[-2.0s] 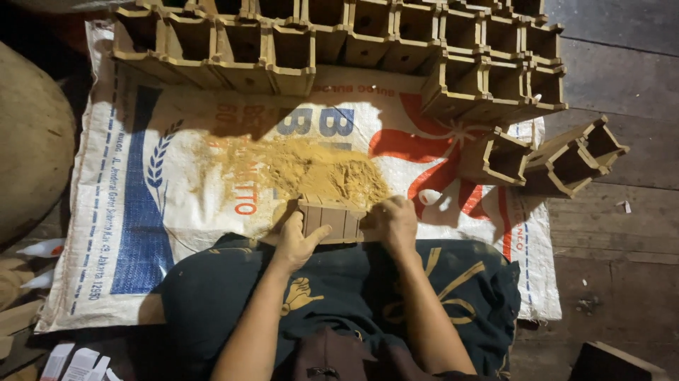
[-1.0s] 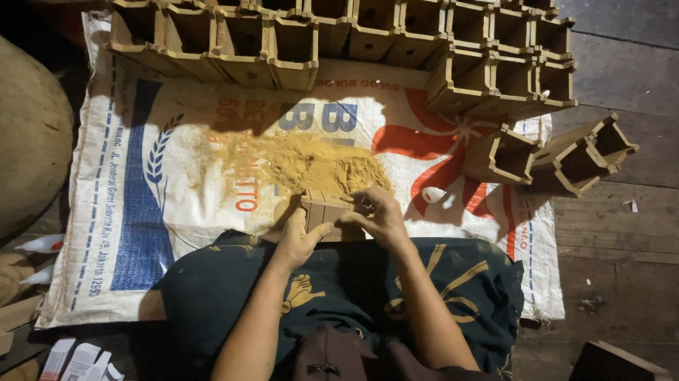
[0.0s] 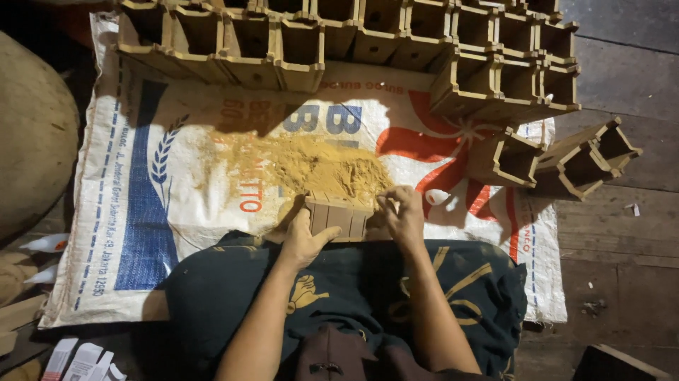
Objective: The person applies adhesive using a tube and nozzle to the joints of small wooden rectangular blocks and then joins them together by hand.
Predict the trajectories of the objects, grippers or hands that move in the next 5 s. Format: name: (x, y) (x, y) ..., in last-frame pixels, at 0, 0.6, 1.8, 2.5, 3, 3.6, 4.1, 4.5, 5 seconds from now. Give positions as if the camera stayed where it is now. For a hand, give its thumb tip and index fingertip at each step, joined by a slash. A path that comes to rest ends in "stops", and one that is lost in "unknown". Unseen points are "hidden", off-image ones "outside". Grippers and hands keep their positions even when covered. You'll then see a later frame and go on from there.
grooved wooden box: (338, 219) (338, 219) (331, 217) (332, 216) (323, 208) (330, 214) stops
left hand: (335, 233)/(316, 224) (338, 230)/(318, 222) (330, 230)/(316, 219) (327, 232)/(314, 222) (330, 218)/(315, 210) (334, 227)/(320, 219) (315, 208)/(315, 191) (334, 222)/(323, 212) (336, 232)/(328, 203)
right hand: (381, 200)/(381, 198) (350, 197)/(353, 192) (330, 223)/(333, 198) (319, 228)/(324, 201) (364, 215)/(362, 210) (334, 198)/(337, 200) (309, 226)/(305, 199) (309, 232)/(305, 207) (313, 230)/(309, 201)

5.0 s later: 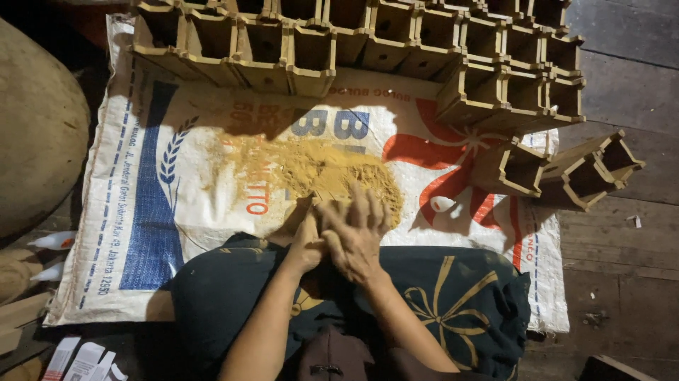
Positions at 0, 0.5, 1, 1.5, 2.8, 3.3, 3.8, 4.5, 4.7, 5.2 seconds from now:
right hand: (322, 232)/(317, 203) (327, 235)/(325, 212) (337, 234)/(336, 214) (380, 207)/(373, 202) (330, 230)/(326, 207) (317, 234)/(310, 210) (383, 205)/(383, 195) (371, 212)/(380, 209) (375, 211)/(383, 203) (371, 214)/(380, 199)

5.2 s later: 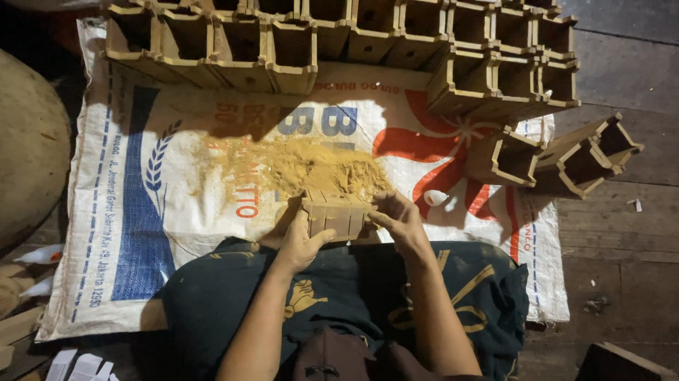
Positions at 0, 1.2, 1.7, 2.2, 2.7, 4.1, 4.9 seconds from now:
right hand: (363, 213)/(372, 196) (361, 211)/(365, 206) (360, 203)/(366, 196) (374, 207)/(377, 206) (352, 211)/(361, 201) (354, 208)/(361, 191) (384, 196)/(387, 200)

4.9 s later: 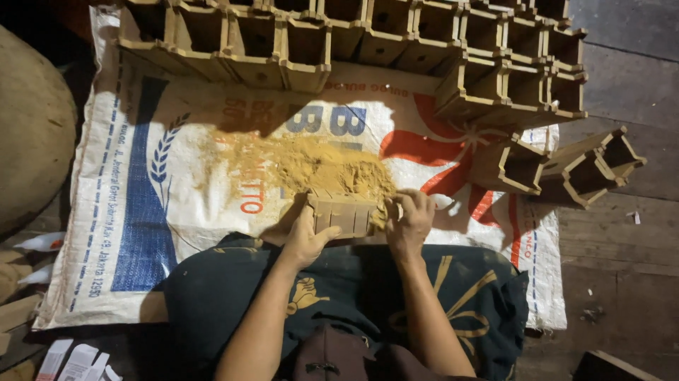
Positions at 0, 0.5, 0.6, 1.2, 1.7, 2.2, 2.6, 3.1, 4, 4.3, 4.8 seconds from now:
left hand: (345, 229)/(329, 206) (339, 233)/(323, 203) (340, 233)/(325, 202) (338, 232)/(323, 202) (330, 233)/(322, 202) (343, 229)/(328, 209) (342, 231)/(324, 210) (337, 228)/(327, 206) (338, 224)/(329, 203) (336, 225)/(326, 211) (343, 228)/(324, 215)
right hand: (388, 198)/(392, 202) (353, 216)/(357, 208) (345, 222)/(353, 201) (341, 224)/(347, 199) (328, 225)/(329, 199) (378, 202)/(369, 202) (374, 215)/(381, 217) (328, 204)/(332, 205) (310, 226)/(312, 199) (314, 225)/(314, 198) (378, 198)/(383, 199)

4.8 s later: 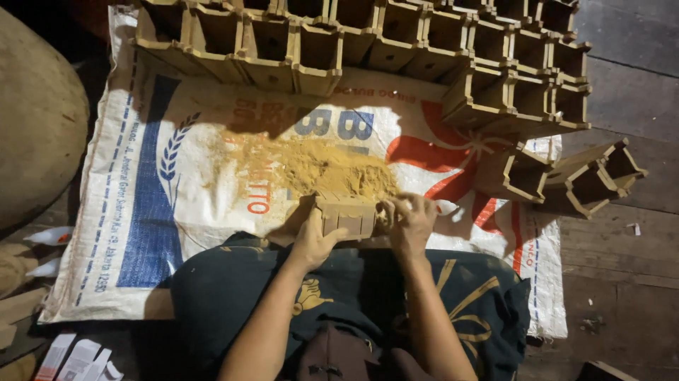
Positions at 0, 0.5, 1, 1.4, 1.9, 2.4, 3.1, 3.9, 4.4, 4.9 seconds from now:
small white glue bottle: (446, 207) (446, 207) (446, 207) (446, 207) (448, 213) (441, 216) (343, 227) (339, 228) stops
left hand: (350, 231)/(331, 217) (349, 233)/(331, 214) (343, 233)/(334, 202) (325, 242)/(331, 210) (346, 236)/(331, 219) (346, 234)/(336, 218) (347, 236)/(342, 222) (349, 236)/(341, 218) (340, 230)/(337, 213) (349, 236)/(337, 211)
right hand: (384, 202)/(389, 204) (392, 210)/(394, 209) (329, 201)/(332, 198) (337, 185)/(338, 184) (438, 223)/(473, 217) (432, 218)/(439, 209) (346, 239)/(351, 228) (343, 235)/(346, 227) stops

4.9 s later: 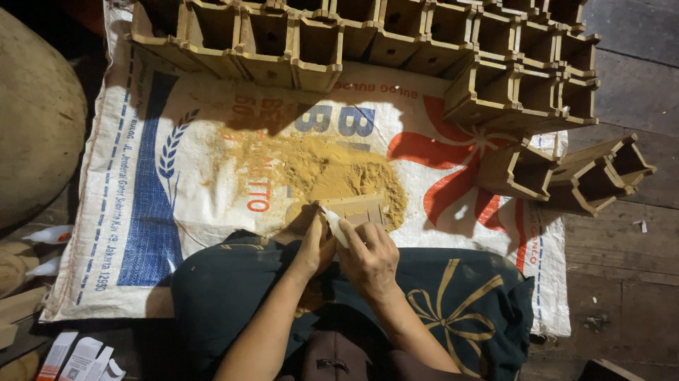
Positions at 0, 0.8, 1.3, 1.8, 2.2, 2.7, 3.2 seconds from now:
small white glue bottle: (336, 225) (338, 225) (336, 226) (340, 224) (346, 224) (355, 223) (361, 222)
left hand: (349, 233)/(338, 208) (357, 236)/(338, 201) (339, 220)/(338, 214) (354, 232)/(345, 213) (353, 234)/(342, 221) (347, 235)/(335, 227) (353, 230)/(346, 223)
right hand: (341, 234)/(342, 228) (341, 235)/(346, 227) (337, 236)/(341, 227) (344, 234)/(346, 227) (350, 232)/(352, 225) (356, 232)/(360, 226) (363, 229)/(365, 222)

